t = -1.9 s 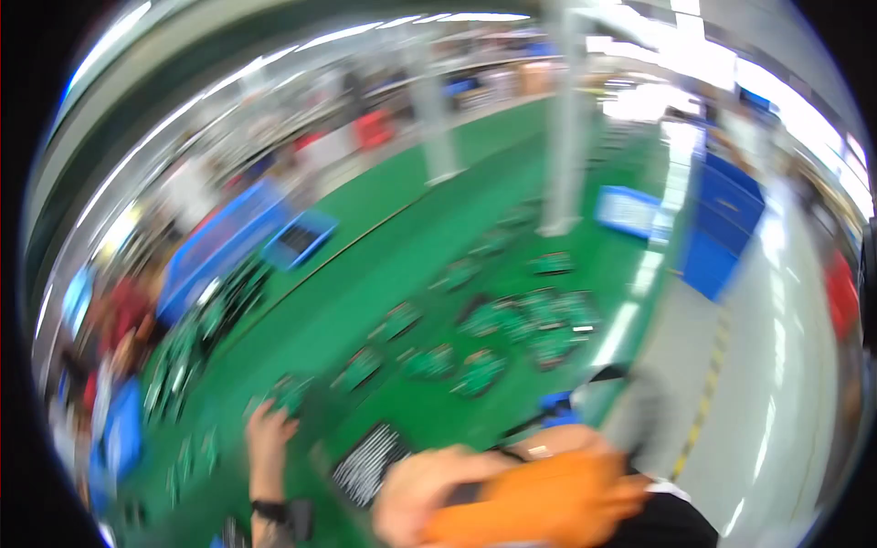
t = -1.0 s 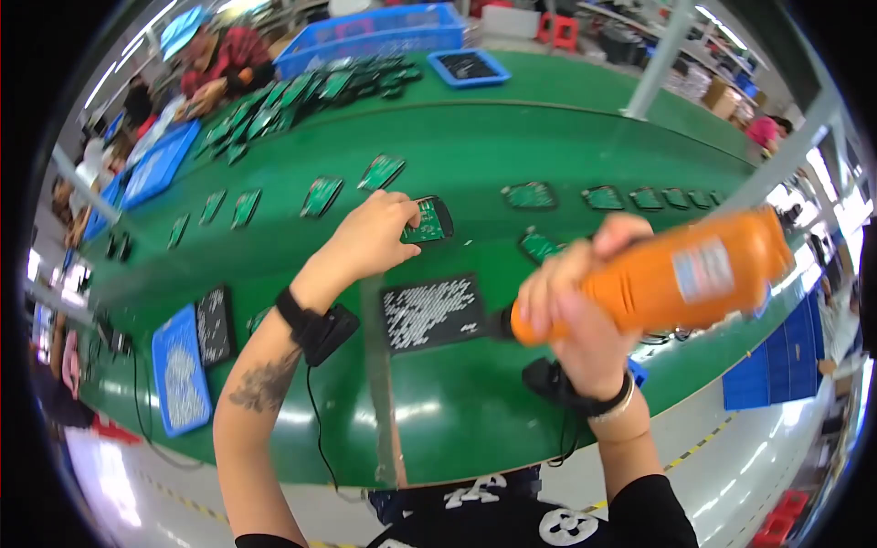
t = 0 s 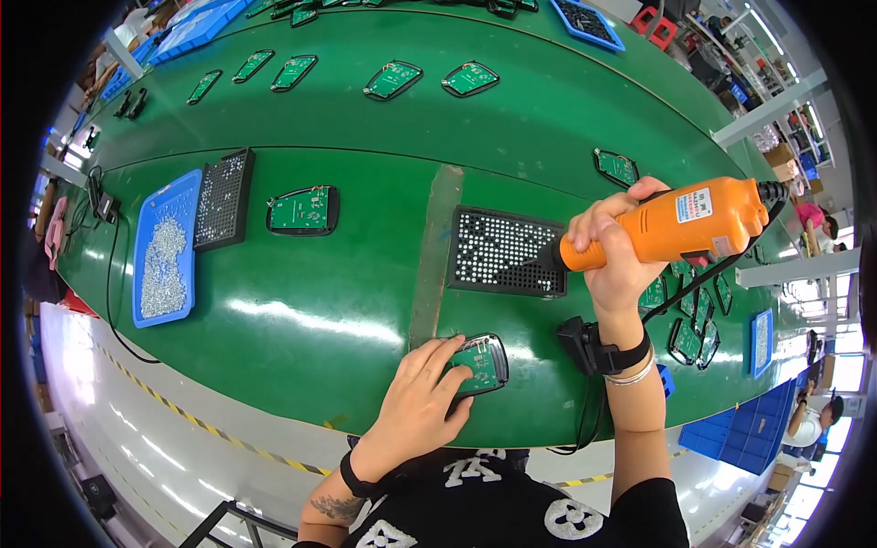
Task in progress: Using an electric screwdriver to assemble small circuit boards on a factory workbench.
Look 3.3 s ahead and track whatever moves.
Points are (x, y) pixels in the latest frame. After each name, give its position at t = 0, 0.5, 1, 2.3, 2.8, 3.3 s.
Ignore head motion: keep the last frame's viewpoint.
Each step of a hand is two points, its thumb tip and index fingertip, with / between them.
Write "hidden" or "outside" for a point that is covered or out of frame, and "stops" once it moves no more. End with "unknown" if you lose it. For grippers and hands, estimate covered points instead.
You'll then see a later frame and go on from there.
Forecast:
orange electric screwdriver: (660, 227) (719, 365) (639, 455) (641, 442) (637, 437) (626, 443)
right hand: (602, 217)/(633, 185) (691, 349)/(748, 297) (576, 446)/(627, 418) (583, 442)/(632, 408) (578, 439)/(628, 404) (561, 446)/(611, 415)

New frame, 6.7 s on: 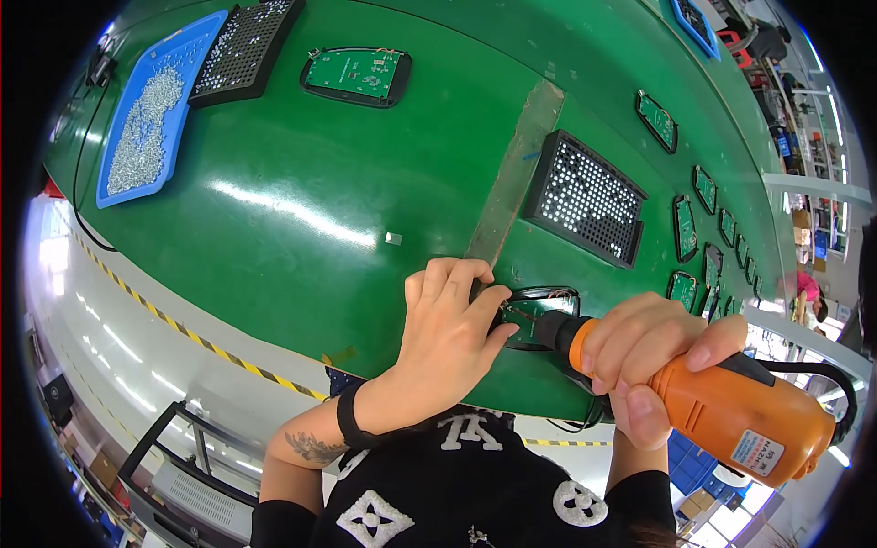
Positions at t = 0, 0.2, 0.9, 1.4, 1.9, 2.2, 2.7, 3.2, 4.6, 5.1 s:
orange electric screwdriver: (706, 397) (705, 397) (688, 421) (689, 445) (770, 448) (797, 375) (754, 256) (758, 264) hidden (715, 427)
green circuit board in black housing: (532, 318) (531, 318) (530, 315) (543, 321) (585, 363) (641, 203) outside outside hidden hidden
green circuit board in black housing: (355, 75) (355, 75) (355, 75) (355, 75) (355, 75) (355, 75) (351, 72) (517, 301) (529, 297) (529, 297)
left hand: (503, 330)/(505, 296) (503, 330)/(505, 296) (497, 331)/(505, 296) (495, 327)/(502, 292) (502, 325)/(507, 298) (559, 162)/(552, 125) (329, 114)/(355, 35) (491, 338)/(506, 306) (504, 325)/(519, 304) unknown
right hand: (608, 398)/(700, 353) (606, 398)/(700, 352) (590, 414)/(680, 378) (570, 411)/(645, 388) (719, 464)/(790, 375) (823, 391)/(844, 333) (735, 216)/(770, 209) (737, 219)/(771, 209) unknown

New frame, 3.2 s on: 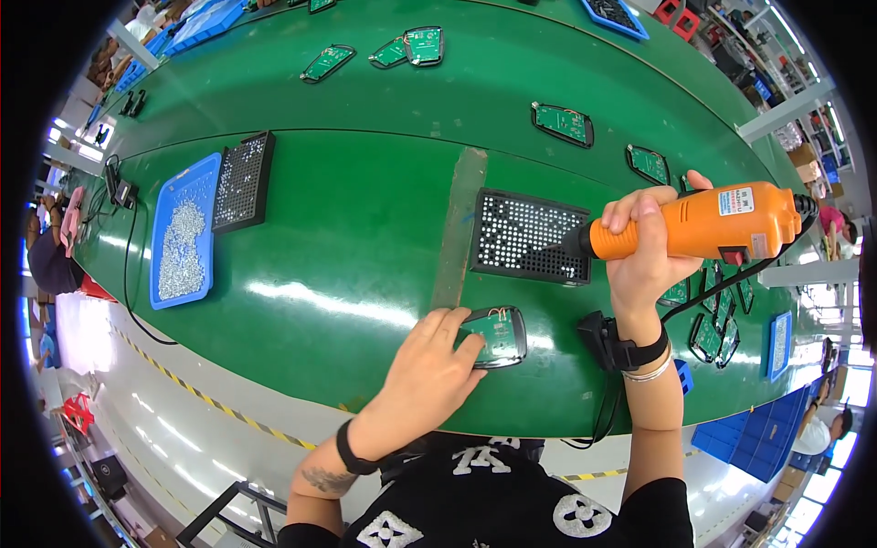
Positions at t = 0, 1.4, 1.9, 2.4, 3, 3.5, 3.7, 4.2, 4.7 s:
orange electric screwdriver: (692, 226) hidden (655, 406) (641, 419) (686, 259) (672, 241) (668, 248) (607, 373) (603, 366)

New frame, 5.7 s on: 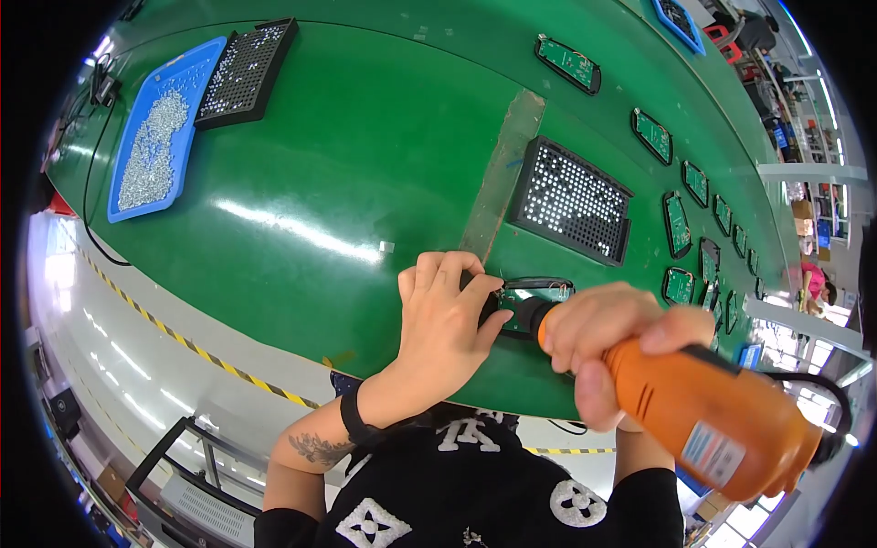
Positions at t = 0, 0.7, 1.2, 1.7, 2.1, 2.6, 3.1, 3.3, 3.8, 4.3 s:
orange electric screwdriver: (682, 397) (794, 351) (772, 279) (753, 251) (749, 247) (755, 222) (776, 326) (721, 431) (696, 455) (699, 452)
green circuit board in black housing: (528, 307) (527, 322) outside outside outside outside outside outside hidden hidden
green circuit board in black housing: (567, 63) (567, 63) (553, 61) (546, 62) (575, 227) (522, 309) (530, 309) (528, 312) (538, 312) (541, 312)
left hand: (496, 314)/(494, 285) (515, 297)/(518, 275) (541, 68)/(558, 31) (535, 80)/(541, 56) (555, 258)/(586, 217) (517, 344)/(532, 313) (520, 343)/(534, 317) (516, 344)/(533, 321) (525, 347)/(538, 329) (529, 344)/(540, 331)
right hand: (570, 373)/(650, 332) (828, 390)/(841, 320) (763, 249)/(785, 234) (716, 207)/(760, 205) (717, 206)/(757, 202) (704, 198)/(738, 167) (752, 282)/(798, 265) (683, 413)/(745, 376) (650, 437)/(718, 417) (652, 431)/(728, 416)

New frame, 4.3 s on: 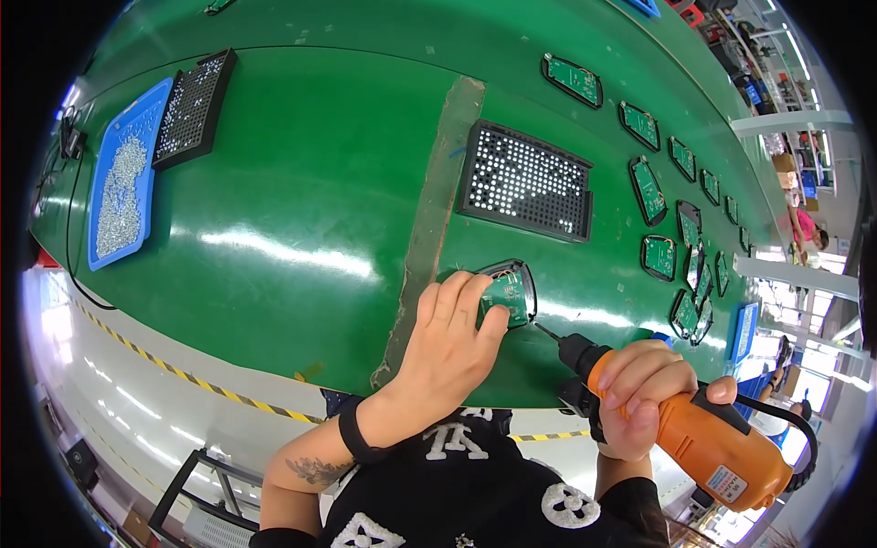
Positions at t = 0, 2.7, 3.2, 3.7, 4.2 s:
orange electric screwdriver: (688, 429) (685, 398) (685, 375) (740, 209) (729, 200)
left hand: (491, 330)/(497, 315) (494, 328)/(497, 313) (495, 326)/(497, 311) (476, 315)/(465, 281) (473, 311)/(462, 283)
right hand: (628, 410)/(718, 382) (639, 374)/(710, 347) (619, 348)/(687, 312) (717, 168)/(752, 155) (700, 161)/(733, 145)

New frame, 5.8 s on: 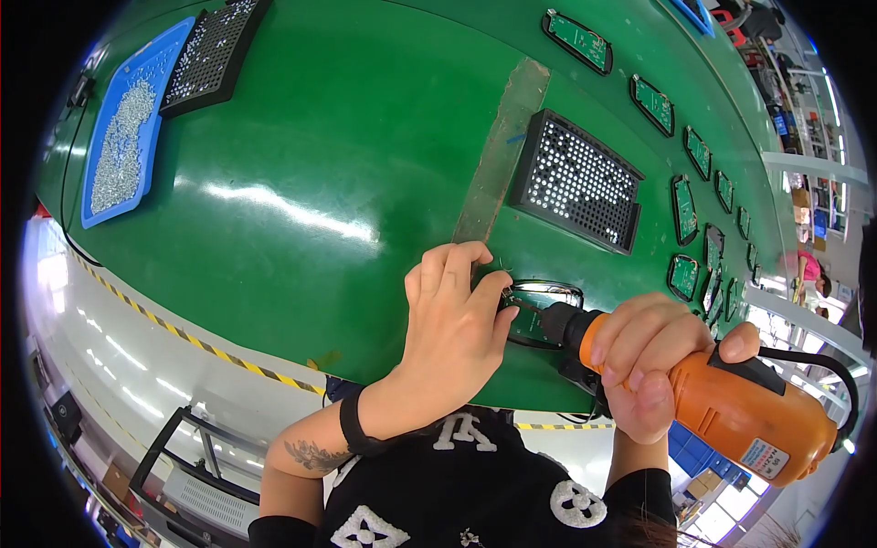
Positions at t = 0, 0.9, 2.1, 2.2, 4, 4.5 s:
orange electric screwdriver: hidden (785, 407) (777, 259) (777, 257) (742, 418) (740, 419)
green circuit board in black housing: (539, 314) (558, 343) outside outside hidden hidden
green circuit board in black housing: (577, 41) (577, 41) (543, 298) (533, 299) hidden hidden
left hand: (502, 313)/(507, 284) (511, 322)/(510, 299) (505, 344)/(529, 305) (504, 346)/(522, 308) unknown

